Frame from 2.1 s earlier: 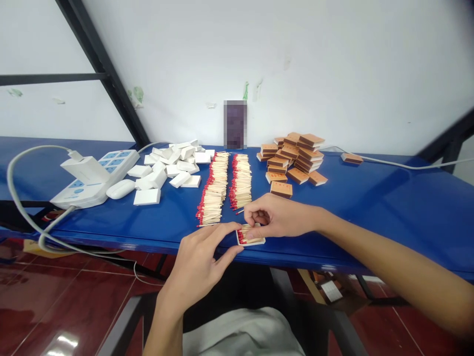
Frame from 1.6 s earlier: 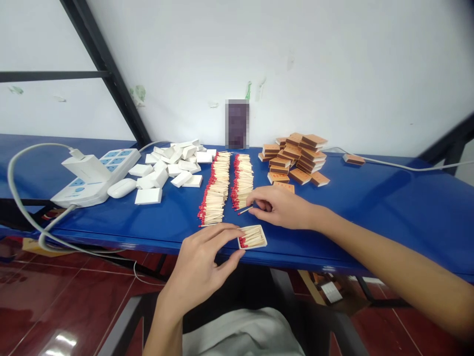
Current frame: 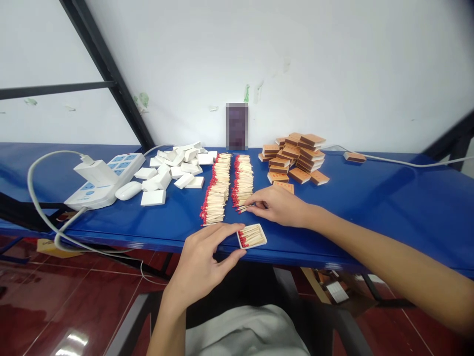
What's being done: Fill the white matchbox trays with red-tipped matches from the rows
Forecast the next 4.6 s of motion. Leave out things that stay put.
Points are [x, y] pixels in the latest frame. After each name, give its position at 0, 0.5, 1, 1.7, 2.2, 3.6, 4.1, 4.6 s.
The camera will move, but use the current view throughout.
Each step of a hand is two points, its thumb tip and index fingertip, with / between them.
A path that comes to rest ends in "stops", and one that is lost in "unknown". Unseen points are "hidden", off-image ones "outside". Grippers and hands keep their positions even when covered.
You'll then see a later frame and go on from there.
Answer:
small bunch of red-tipped matches: [245, 208] [245, 208] [246, 218] [247, 220] [249, 220] [248, 221] [249, 220] [252, 220]
left hand: [240, 248]/[245, 228] [241, 250]/[244, 231] [241, 251]/[244, 234] [241, 252]/[245, 236] [242, 253]/[245, 236] [241, 311]/[248, 288] unknown
right hand: [248, 210]/[244, 211] [248, 209]/[243, 210] [250, 220]/[252, 220] [249, 218]/[257, 220] [251, 209]/[256, 213] [251, 224]/[256, 222] [254, 223]/[256, 225] [260, 223]/[265, 225]

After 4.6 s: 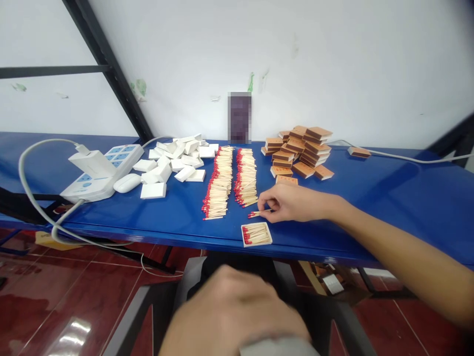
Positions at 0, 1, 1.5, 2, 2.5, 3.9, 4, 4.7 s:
white matchbox tray: [256, 234] [254, 229] [254, 230] [254, 234] [255, 234] [250, 225] [251, 227] hidden
brown matchbox sleeve: [287, 181] [287, 181] [287, 181] [287, 181] [287, 181] [278, 227] [275, 225] [255, 232]
small bunch of red-tipped matches: [256, 214] [253, 222] [252, 226] [252, 230] [253, 231] hidden hidden hidden
left hand: outside [246, 241]/[241, 225] [248, 241]/[243, 226] [248, 245]/[249, 228] [248, 244]/[250, 234] [244, 234]/[244, 213] [245, 237]/[246, 215] [256, 250]/[246, 219]
right hand: [264, 217]/[269, 218] [264, 225]/[264, 224] [259, 230]/[255, 227] [253, 230]/[254, 229] [252, 231]/[259, 229] [285, 245]/[278, 222] [283, 239]/[274, 219] [267, 244]/[258, 226]

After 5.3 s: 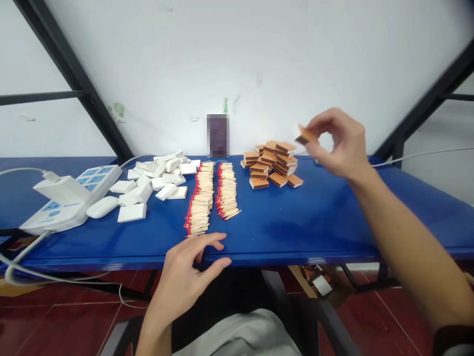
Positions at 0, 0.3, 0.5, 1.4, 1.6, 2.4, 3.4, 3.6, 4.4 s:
brown matchbox sleeve: [307, 135] [328, 151] [325, 155] stops
white matchbox tray: [166, 192] [166, 192] [166, 192] [166, 191] [169, 189] [205, 229] [231, 239] stops
left hand: [226, 256]/[225, 237] [224, 253]/[223, 236] [224, 256]/[223, 239] [170, 193]/[169, 187] [170, 194]/[168, 186] [194, 221]/[199, 217] [206, 243]/[213, 247] [207, 247]/[217, 243] [226, 250]/[222, 234]
right hand: [305, 145]/[305, 132] [329, 150]/[325, 146] [328, 159]/[322, 154] [282, 151]/[283, 144] [285, 150]/[283, 144] [243, 221]/[244, 216] [238, 217]/[240, 217] [236, 210]/[238, 214] [233, 213]/[237, 217]

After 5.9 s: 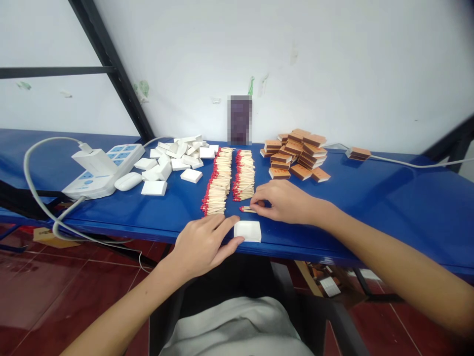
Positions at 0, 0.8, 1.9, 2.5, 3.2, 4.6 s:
white matchbox tray: [247, 231] [246, 231] [247, 234] [247, 233] [246, 233] [250, 243]
left hand: [241, 237]/[237, 221] [241, 236]/[237, 221] [241, 242]/[237, 224] [240, 241]/[237, 225] [241, 241]/[237, 225] [244, 251]/[240, 231]
right hand: [254, 206]/[256, 211] [250, 202]/[248, 207] [251, 205]/[252, 209] [246, 210]/[250, 210] [247, 209]/[253, 210] [251, 221]/[254, 223]

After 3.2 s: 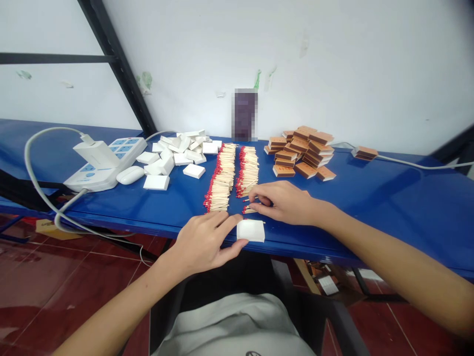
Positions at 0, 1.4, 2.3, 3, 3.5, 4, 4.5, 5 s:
white matchbox tray: [250, 230] [254, 240] stops
left hand: [245, 238]/[241, 222] [247, 248]/[244, 228] stops
right hand: [251, 206]/[256, 208] [255, 218]/[258, 220] [252, 211]/[256, 214] [252, 203]/[256, 208] [252, 198]/[249, 201] stops

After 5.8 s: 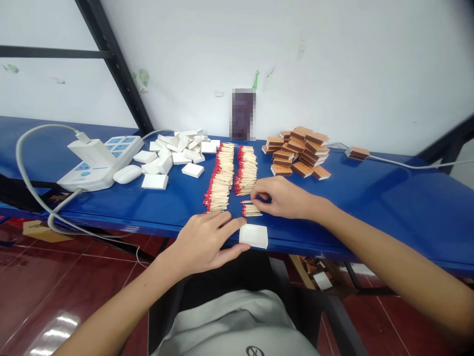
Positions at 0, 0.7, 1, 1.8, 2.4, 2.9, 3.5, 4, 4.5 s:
white matchbox tray: [253, 235] [251, 229] [250, 225] [247, 223] [248, 222] [248, 223] [247, 222] [247, 222] [248, 230]
small bunch of red-tipped matches: [251, 209] [251, 208] [251, 203] [248, 219] [248, 220] [248, 222] [246, 224] [245, 227] [247, 235]
left hand: [248, 244]/[243, 224] [245, 239]/[240, 221] [244, 234]/[239, 218] [243, 231]/[238, 217] [242, 230]/[238, 217] [243, 231]/[239, 216] [244, 232]/[240, 215] [245, 232]/[240, 216] [243, 236]/[236, 224]
right hand: [256, 201]/[259, 206] [256, 210]/[255, 212] [254, 205]/[256, 207] [251, 223]/[252, 224] [246, 226]/[246, 212] [251, 220]/[255, 222] [252, 220]/[252, 222] [250, 227]/[258, 228] [255, 212]/[254, 207]

